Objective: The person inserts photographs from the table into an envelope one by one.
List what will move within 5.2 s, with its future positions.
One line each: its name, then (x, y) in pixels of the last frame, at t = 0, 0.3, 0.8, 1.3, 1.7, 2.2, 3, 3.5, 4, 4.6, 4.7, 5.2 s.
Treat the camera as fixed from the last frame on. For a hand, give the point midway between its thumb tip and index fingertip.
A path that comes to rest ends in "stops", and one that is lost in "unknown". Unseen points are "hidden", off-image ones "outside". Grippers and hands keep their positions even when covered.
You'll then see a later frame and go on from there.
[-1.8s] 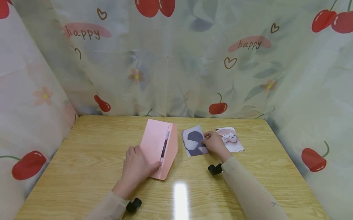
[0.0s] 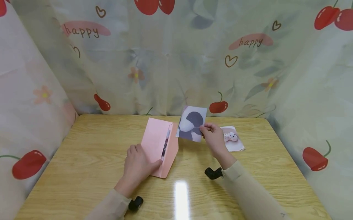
photo of gray and white caps: (191, 124) (185, 127) (180, 128) (174, 134) (171, 141) (170, 142) (170, 145) (171, 147) (170, 148) (169, 149) (169, 149) hidden
right hand: (200, 125) (195, 127) (189, 130) (183, 137) (180, 141) (179, 140) (177, 140) (177, 142) (173, 142) (174, 142) (175, 141) (183, 134)

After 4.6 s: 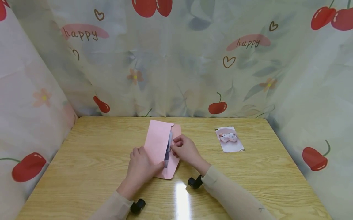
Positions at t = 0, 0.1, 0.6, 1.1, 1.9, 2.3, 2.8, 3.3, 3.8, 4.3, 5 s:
pale pink photo of a bow: (229, 139) (229, 139) (229, 139) (229, 139) (226, 139) (226, 139) (226, 140) (226, 141) (226, 141) (218, 141) (207, 125)
right hand: (173, 143) (174, 141) (182, 135) (203, 131) (224, 132) (228, 133) (229, 136) (229, 139) (228, 139) (223, 137) (211, 125)

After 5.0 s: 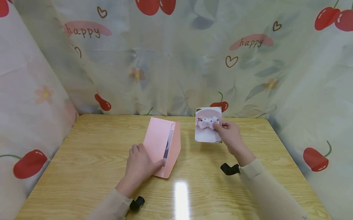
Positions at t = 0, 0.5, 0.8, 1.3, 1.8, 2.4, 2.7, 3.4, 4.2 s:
pale pink photo of a bow: (208, 125) (191, 130) (183, 133) (180, 139) (176, 144) (173, 146) (172, 146) (170, 148) hidden
right hand: (213, 124) (198, 130) (191, 133) (187, 139) (182, 145) (180, 138) (179, 140) (172, 142) (182, 138)

